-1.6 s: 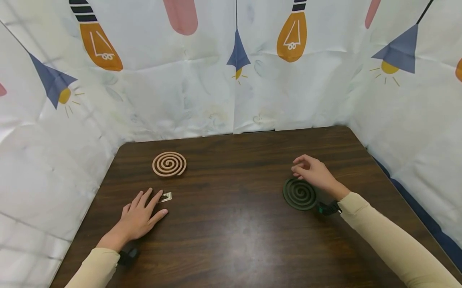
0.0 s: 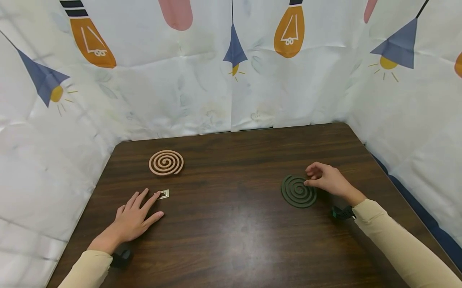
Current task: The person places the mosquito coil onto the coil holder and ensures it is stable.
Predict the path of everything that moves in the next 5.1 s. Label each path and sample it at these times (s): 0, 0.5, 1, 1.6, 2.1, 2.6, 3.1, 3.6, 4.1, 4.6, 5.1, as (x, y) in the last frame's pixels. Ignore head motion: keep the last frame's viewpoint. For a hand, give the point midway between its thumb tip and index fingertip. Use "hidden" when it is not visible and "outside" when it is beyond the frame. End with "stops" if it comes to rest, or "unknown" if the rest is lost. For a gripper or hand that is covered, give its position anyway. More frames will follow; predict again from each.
right hand: (300, 179) (293, 180) (291, 184) (292, 185) (293, 187) (297, 187) (301, 188) (298, 187) (300, 193) (296, 184) (294, 187)

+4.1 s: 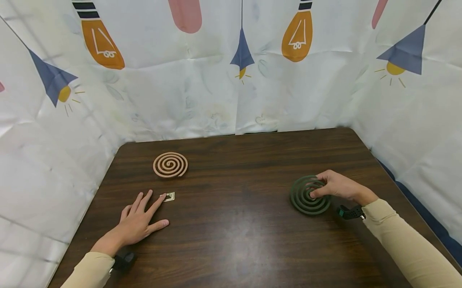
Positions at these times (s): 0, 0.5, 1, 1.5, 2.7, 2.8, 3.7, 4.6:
dark green mosquito coil: (310, 195) (310, 194) (308, 193) (305, 191) (300, 185) (300, 184) (295, 181) (291, 179)
right hand: (306, 197) (302, 188) (300, 191) (297, 188) (294, 181) (293, 180) (289, 175) (287, 171)

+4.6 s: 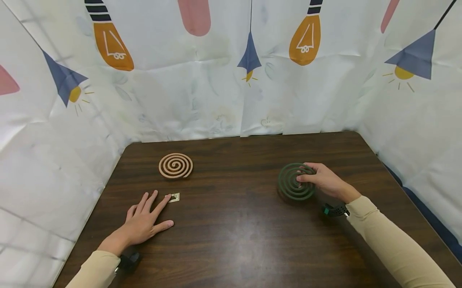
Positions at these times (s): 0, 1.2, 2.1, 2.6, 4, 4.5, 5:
dark green mosquito coil: (297, 182) (290, 182) (284, 183) (282, 184) (270, 186) (266, 187) (261, 187)
right hand: (292, 174) (284, 176) (279, 174) (276, 176) (263, 182) (259, 180) (253, 184)

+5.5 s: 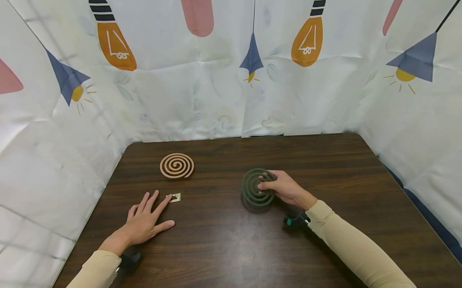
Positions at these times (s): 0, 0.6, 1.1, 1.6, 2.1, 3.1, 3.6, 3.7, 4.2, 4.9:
dark green mosquito coil: (258, 187) (253, 188) (247, 189) (243, 189) (239, 190) (228, 189) (223, 189) (222, 189) (217, 191) (210, 191)
right hand: (251, 182) (247, 181) (240, 183) (234, 185) (230, 185) (221, 185) (215, 185) (214, 186) (210, 184) (202, 188)

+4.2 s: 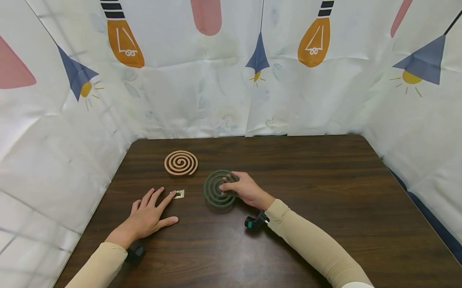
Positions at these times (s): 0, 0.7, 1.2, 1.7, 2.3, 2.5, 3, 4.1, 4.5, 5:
dark green mosquito coil: (221, 189) (213, 188) (211, 188) (208, 188) (202, 187) (201, 187) (199, 188) (191, 188) (189, 189) (184, 191)
right hand: (214, 182) (206, 186) (203, 186) (201, 185) (194, 184) (192, 184) (191, 185) (182, 185) (179, 186) (176, 189)

